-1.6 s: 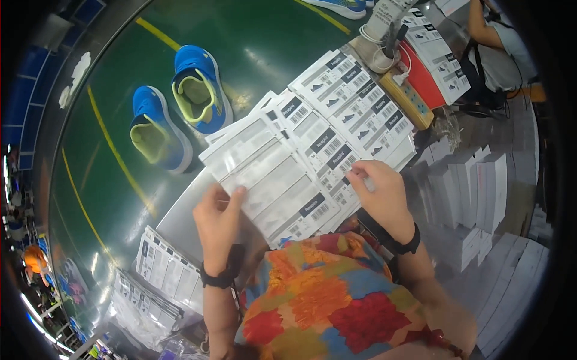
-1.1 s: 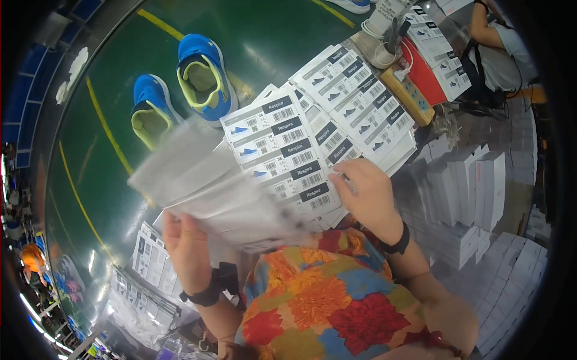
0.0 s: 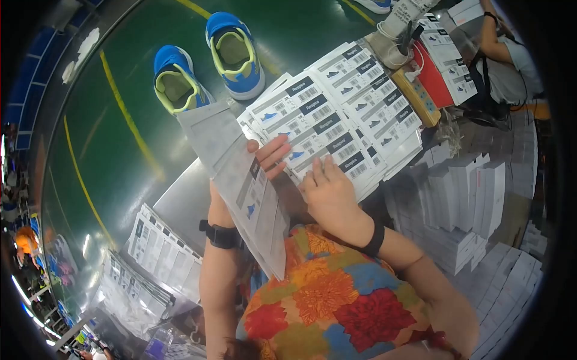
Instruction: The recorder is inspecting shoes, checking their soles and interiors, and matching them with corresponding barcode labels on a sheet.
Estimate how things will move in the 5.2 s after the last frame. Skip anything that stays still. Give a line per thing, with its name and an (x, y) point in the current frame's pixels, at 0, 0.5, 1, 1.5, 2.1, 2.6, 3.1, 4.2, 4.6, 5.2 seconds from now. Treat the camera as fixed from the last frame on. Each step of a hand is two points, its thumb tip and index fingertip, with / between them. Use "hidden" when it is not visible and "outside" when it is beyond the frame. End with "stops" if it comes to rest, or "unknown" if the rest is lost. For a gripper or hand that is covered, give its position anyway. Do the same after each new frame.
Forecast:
nearly empty label sheet with one blue-shoe label: (239, 184) (253, 180) (296, 130) (305, 127) stops
barcode label with blue shoe picture: (326, 152) (342, 153) (438, 121) (262, 202) (265, 220) (257, 231) (244, 238) (252, 241) (256, 236) outside
left hand: (232, 144)/(253, 150) (242, 143)/(257, 145) (276, 143)/(276, 141) (227, 203)/(268, 192) (202, 220)/(264, 214) (191, 221)/(260, 203) (185, 221)/(270, 205) (206, 249)/(267, 220) (209, 246)/(265, 219) (199, 198)/(193, 195)
right hand: (310, 191)/(314, 175) (384, 137)/(380, 144) (445, 138)/(441, 140) (286, 210)/(293, 161) (321, 175)/(317, 164) (322, 179)/(320, 169) (322, 179)/(323, 172) (325, 184)/(327, 180) (324, 184)/(324, 176) outside

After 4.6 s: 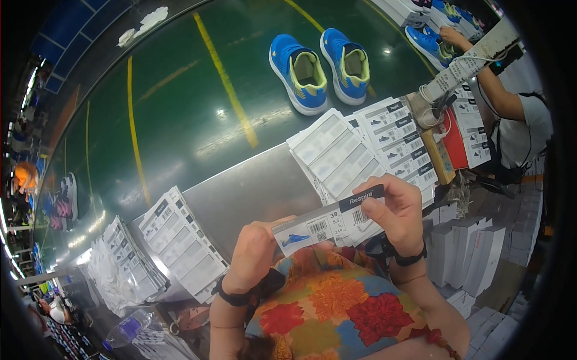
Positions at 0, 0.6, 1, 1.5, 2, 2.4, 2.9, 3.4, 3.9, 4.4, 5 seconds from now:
barcode label with blue shoe picture: (329, 220) (367, 42) (463, 32) stops
left hand: (259, 232)/(303, 225) (251, 192)/(246, 188) (245, 137)/(277, 137) (254, 146)/(306, 149) (263, 175)/(319, 178) unknown
right hand: (364, 204)/(364, 198) (361, 47)/(373, 47) (317, 84)/(334, 59) (278, 191)/(286, 169) (295, 203)/(294, 196) (300, 216)/(299, 203) (288, 226)/(292, 214) (310, 238)/(298, 230) (268, 250)/(264, 218) (283, 279)/(235, 158) unknown

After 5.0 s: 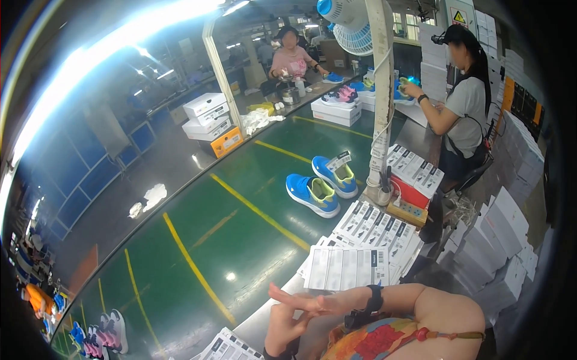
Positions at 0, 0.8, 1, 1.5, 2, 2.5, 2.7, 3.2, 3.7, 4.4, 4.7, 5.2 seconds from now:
left hand: (316, 311)/(313, 301) (323, 313)/(308, 304) (324, 317)/(311, 305) (299, 317)/(303, 302) (328, 318)/(305, 306) (319, 307)/(312, 299) (317, 309)/(313, 305) (312, 308)/(307, 290) (288, 305)/(279, 283) (286, 303)/(282, 288) (288, 302)/(288, 291) (306, 308)/(295, 289)

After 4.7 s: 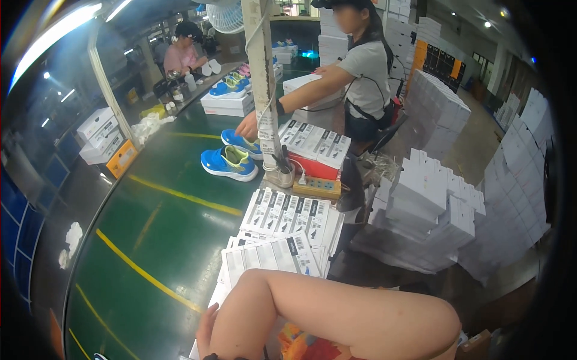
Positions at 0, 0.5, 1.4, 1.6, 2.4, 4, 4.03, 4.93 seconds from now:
navy, white and pink sneaker: outside outside outside outside outside (185, 346) (184, 345) (177, 340)
navy, white and pink sneaker: hidden hidden hidden hidden outside (273, 317) (273, 318) (263, 319)
left hand: (221, 316)/(217, 303) (235, 322)/(217, 305) outside outside (132, 359)/outside (213, 344)/(210, 344) (212, 344)/(209, 344) (202, 335)/(206, 338)
right hand: outside (241, 337)/(240, 338) (255, 319)/(229, 311) (258, 315)/(228, 306) (258, 325)/(227, 312) (217, 319)/(215, 317) (215, 319)/(216, 317) (212, 320)/(216, 317)

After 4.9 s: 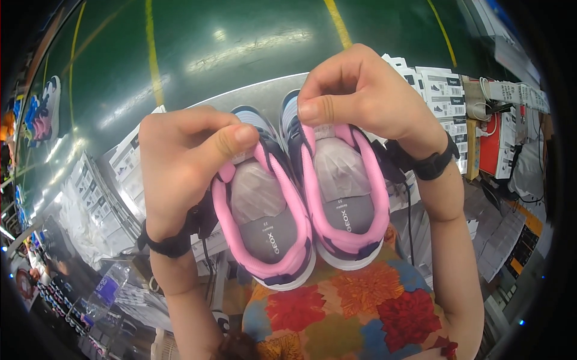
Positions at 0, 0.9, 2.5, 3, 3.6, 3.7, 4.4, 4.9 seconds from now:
navy, white and pink sneaker: (261, 202) (248, 151) (191, 46) (193, 1) stops
navy, white and pink sneaker: (338, 184) (310, 130) (257, 9) (283, 9) stops
nearly empty white label backing sheet: (131, 171) (131, 171) (131, 171) (159, 205) hidden hidden hidden hidden
barcode label with pink shoe picture: (136, 154) (136, 154) hidden (140, 151) (89, 146) (107, 132) (362, 111) (356, 145)
left hand: (253, 130)/(247, 134) (246, 177)/(237, 132) (177, 51)/(184, 36) (147, 187)/(135, 193) (167, 236)/(109, 184) (227, 234)/(150, 184) (303, 238)/(338, 214) (322, 236)/(354, 212)
right hand: (298, 120)/(306, 119) (337, 160)/(326, 117) (273, 20)/(267, 16) (266, 92)/(259, 44) (206, 291)/(180, 260) (199, 309)/(179, 279) (363, 330)/(426, 329) (384, 280)/(430, 278)

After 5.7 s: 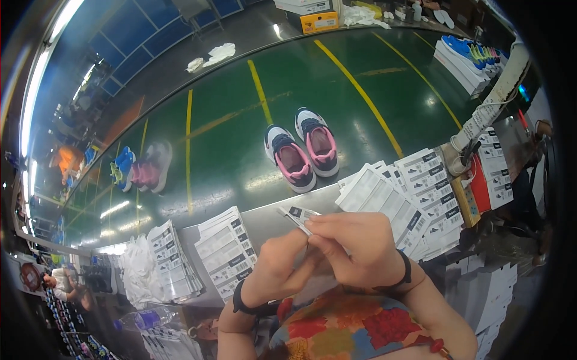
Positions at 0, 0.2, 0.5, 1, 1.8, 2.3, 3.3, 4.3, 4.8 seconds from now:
nearly empty white label backing sheet: (303, 222) (309, 217) (315, 215) (319, 204) (317, 221) (261, 183) (494, 218) hidden hidden
barcode label with pink shoe picture: (300, 219) (304, 213) (309, 212) (321, 196) (324, 180) (349, 121) (385, 120) stops
full sheet of barcode labels: hidden hidden hidden hidden hidden hidden (323, 196) (224, 239) (224, 239)
left hand: (317, 254)/(316, 240) (327, 255)/(319, 245) (311, 254)/(321, 243) (296, 245)/(300, 221) (296, 226)/(294, 216) (246, 201)/(257, 190) (289, 205)/(292, 205) (331, 337)/(361, 328) outside
right hand: (316, 241)/(320, 230) (321, 241)/(325, 231) (323, 239)/(326, 232) (314, 239)/(325, 208) (341, 178)/(333, 175) (336, 149)/(350, 118) (488, 245)/(487, 239) (508, 218)/(502, 219) (353, 257)/(353, 254)

